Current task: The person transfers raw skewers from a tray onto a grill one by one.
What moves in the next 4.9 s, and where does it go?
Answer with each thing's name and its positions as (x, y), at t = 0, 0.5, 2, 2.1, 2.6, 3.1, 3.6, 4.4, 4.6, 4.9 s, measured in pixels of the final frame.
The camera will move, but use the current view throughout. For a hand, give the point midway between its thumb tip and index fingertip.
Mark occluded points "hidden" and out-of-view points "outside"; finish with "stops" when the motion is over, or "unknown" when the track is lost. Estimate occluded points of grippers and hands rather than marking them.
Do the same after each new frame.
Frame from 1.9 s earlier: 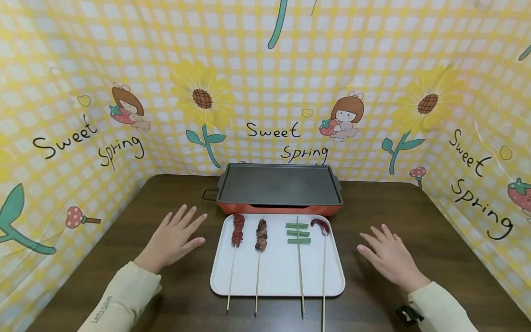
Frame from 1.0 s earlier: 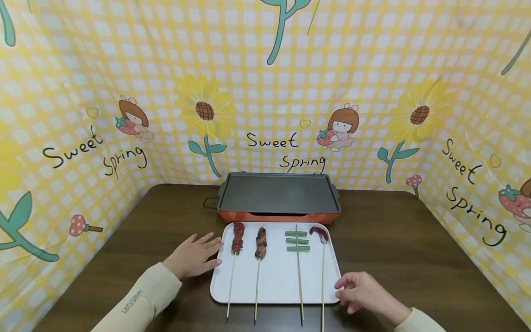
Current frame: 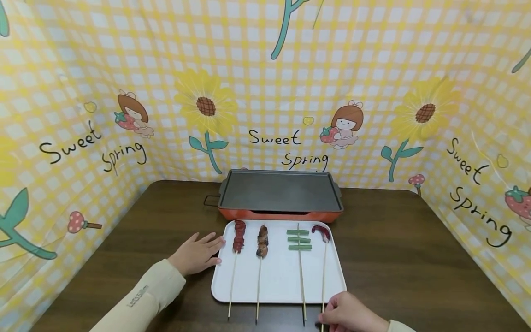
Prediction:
curved dark red tentacle skewer: (324, 274) (325, 273) (324, 258) (325, 253) (323, 228) (321, 202) stops
right hand: (313, 319) (313, 318) (310, 301) (311, 295) (307, 263) (303, 237) (301, 226) (301, 223) stops

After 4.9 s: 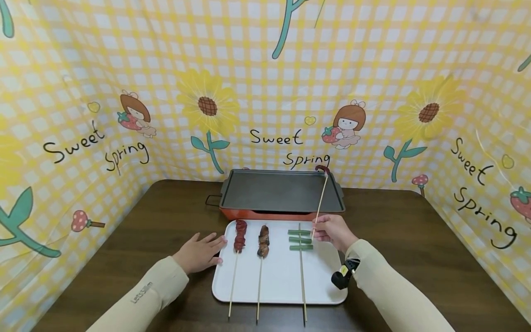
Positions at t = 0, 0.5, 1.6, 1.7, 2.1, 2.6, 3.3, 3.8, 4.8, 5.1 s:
green bean skewer: (302, 265) (302, 265) (302, 265) (302, 265) (302, 265) (302, 265) (302, 263) (301, 263) (290, 257) (289, 249)
right hand: (304, 223) (305, 222) (303, 238) (302, 245) (301, 266) (299, 288) (290, 302) (288, 304) (284, 304) (283, 296)

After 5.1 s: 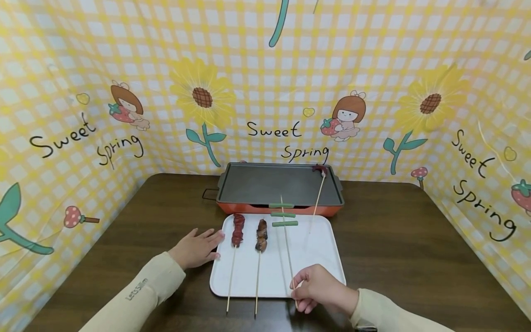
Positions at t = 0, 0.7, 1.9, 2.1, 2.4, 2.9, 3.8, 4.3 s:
green bean skewer: (287, 244) (292, 213) (299, 183) (298, 182) (298, 184) (298, 188) stops
right hand: (281, 291) (281, 255) (286, 213) stops

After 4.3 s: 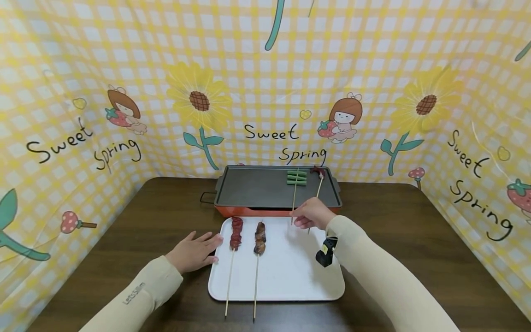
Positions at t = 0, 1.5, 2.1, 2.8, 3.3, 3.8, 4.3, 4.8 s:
brown meat skewer: (257, 263) (257, 263) (257, 262) (250, 265) (252, 258) (260, 242) (260, 222) (266, 201)
right hand: (281, 214) (253, 308) (240, 312) (244, 314) (247, 310) (253, 293) (255, 267) (254, 236)

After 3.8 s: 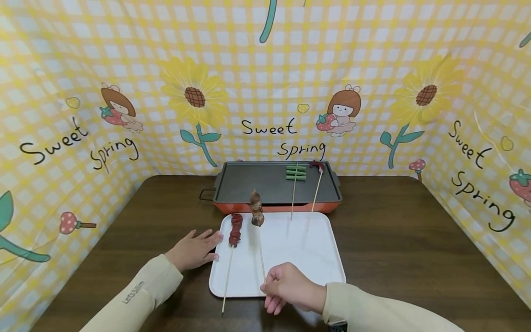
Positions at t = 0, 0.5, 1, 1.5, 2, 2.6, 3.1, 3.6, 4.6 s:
brown meat skewer: (260, 239) (259, 219) (265, 197) (266, 180) (271, 182) (272, 189) stops
right hand: (253, 290) (255, 264) (254, 233) (250, 211) (253, 207) (254, 211) (252, 216) (242, 240) (209, 316)

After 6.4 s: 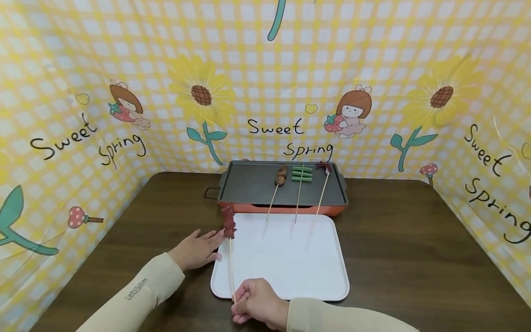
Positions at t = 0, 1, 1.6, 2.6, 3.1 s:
red meat skewer: (231, 251) (244, 202) (248, 189) (247, 187) hidden
right hand: (226, 304) (238, 247) (239, 228) (233, 214) unknown

